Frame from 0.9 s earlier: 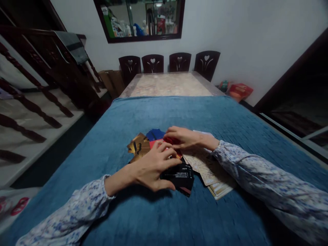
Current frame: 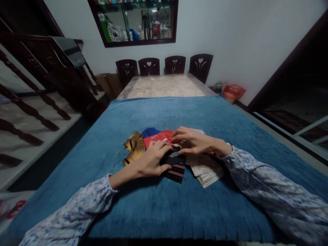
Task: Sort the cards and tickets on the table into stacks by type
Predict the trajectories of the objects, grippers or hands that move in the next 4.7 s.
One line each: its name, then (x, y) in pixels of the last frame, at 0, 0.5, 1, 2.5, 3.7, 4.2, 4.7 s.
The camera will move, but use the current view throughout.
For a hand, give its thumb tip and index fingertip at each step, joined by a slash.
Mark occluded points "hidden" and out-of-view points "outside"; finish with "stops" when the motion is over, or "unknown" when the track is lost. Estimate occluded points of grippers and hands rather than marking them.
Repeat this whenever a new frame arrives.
black card with white text: (174, 154) (170, 148) (168, 136) (147, 111) (146, 107) stops
left hand: (169, 167)/(175, 152) (165, 153)/(169, 148) (159, 139)/(165, 137) (143, 119)/(145, 110) (141, 112)/(144, 109) stops
right hand: (177, 154)/(171, 146) (177, 155)/(169, 146) (175, 137)/(169, 135) (154, 117)/(151, 110) (150, 110)/(149, 107) stops

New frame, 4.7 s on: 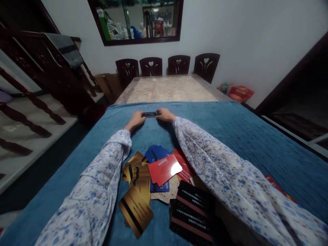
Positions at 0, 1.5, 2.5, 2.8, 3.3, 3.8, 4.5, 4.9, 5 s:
pale lavender card: (224, 155) (224, 155) (214, 151) (212, 150) (209, 146) (204, 141) (189, 133) (174, 129) (169, 129)
left hand: (145, 118)/(148, 115) (179, 130)/(181, 129) (205, 156)/(207, 154) (199, 151)/(201, 153) (191, 143)/(196, 147) (187, 139)/(194, 140) (177, 132)/(182, 127) (165, 136)/(168, 123) (160, 136)/(164, 123)
right hand: (157, 117)/(155, 114) (204, 131)/(200, 134) (216, 151)/(208, 148) (215, 153)/(208, 149) (215, 146)/(207, 146) (212, 141)/(205, 135) (197, 138)/(190, 126) (179, 136)/(176, 124) (174, 136)/(172, 125)

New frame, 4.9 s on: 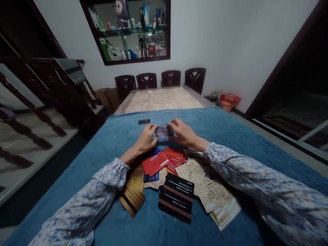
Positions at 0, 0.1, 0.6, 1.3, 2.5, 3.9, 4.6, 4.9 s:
pale lavender card: (163, 132) (160, 132) (144, 133) (142, 130) stops
left hand: (157, 138)/(160, 128) (154, 139)/(156, 127) (140, 138)/(143, 131) (136, 136)/(139, 131) (137, 135)/(141, 133) (137, 135)/(139, 131) (146, 140)/(149, 135) (156, 142)/(158, 139)
right hand: (169, 138)/(166, 128) (165, 138)/(163, 129) (151, 137)/(150, 131) (147, 135)/(147, 131) (148, 132)/(149, 132) (156, 133)/(152, 131) (171, 139)/(166, 138) (176, 141)/(171, 142)

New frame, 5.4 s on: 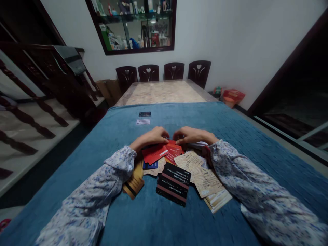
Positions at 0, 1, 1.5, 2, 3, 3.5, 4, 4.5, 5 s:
red card with rows of text: (173, 144) (172, 139) (173, 135) (174, 133) (172, 131) (171, 132) (171, 133) (170, 131) (169, 126)
left hand: (166, 142)/(169, 141) (168, 137)/(168, 138) (169, 136)/(171, 135) (170, 139)/(173, 131) (167, 130)/(168, 135) (163, 135)/(167, 135) (163, 136)/(166, 137) (162, 135)/(165, 136) (161, 129)/(164, 125)
right hand: (176, 144)/(173, 143) (174, 137)/(173, 137) (177, 133)/(177, 134) (178, 128)/(177, 131) (178, 130)/(173, 129) (179, 131)/(175, 133) (179, 134)/(175, 135) (179, 132)/(171, 126) (177, 131)/(170, 122)

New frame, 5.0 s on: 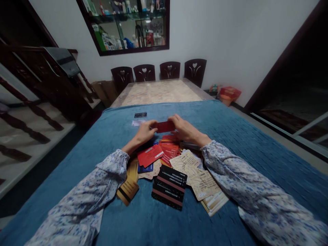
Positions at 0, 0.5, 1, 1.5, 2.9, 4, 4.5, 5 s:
red card with rows of text: (165, 126) (153, 125) (138, 128) (136, 132) stops
left hand: (156, 130)/(160, 126) (147, 131)/(148, 120) (134, 134)/(137, 124) (131, 137)/(135, 129) (132, 138)/(134, 134) (132, 138)/(136, 133) (143, 152)/(146, 145) (151, 169)/(151, 161)
right hand: (173, 132)/(166, 122) (161, 130)/(158, 123) (146, 133)/(145, 127) (142, 137)/(144, 131) (141, 137)/(144, 133) (150, 138)/(145, 133) (157, 155)/(153, 150) (159, 159)/(154, 156)

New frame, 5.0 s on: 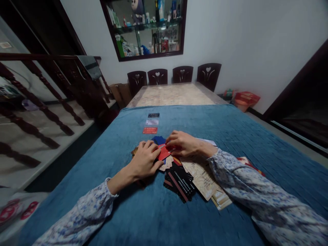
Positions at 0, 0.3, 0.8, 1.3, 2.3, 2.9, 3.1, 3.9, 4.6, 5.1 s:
glossy red card with gold emblem: (165, 151) (166, 150) (163, 145) (162, 144) (163, 142) (164, 136) (165, 134) (167, 121) (167, 116) (167, 115)
left hand: (164, 162)/(163, 156) (162, 159)/(162, 159) (153, 149)/(159, 147) (151, 147)/(159, 141) (152, 147)/(158, 138) (155, 140)/(159, 131) (158, 139)/(161, 128) (162, 126)/(163, 119) (162, 120)/(164, 116) unknown
right hand: (170, 155)/(166, 152) (170, 156)/(166, 153) (170, 144)/(163, 145) (172, 144)/(162, 138) (171, 144)/(161, 136) (171, 141)/(167, 130) (172, 139)/(168, 128) (172, 124)/(170, 119) (171, 119)/(172, 116) (171, 118)/(172, 116)

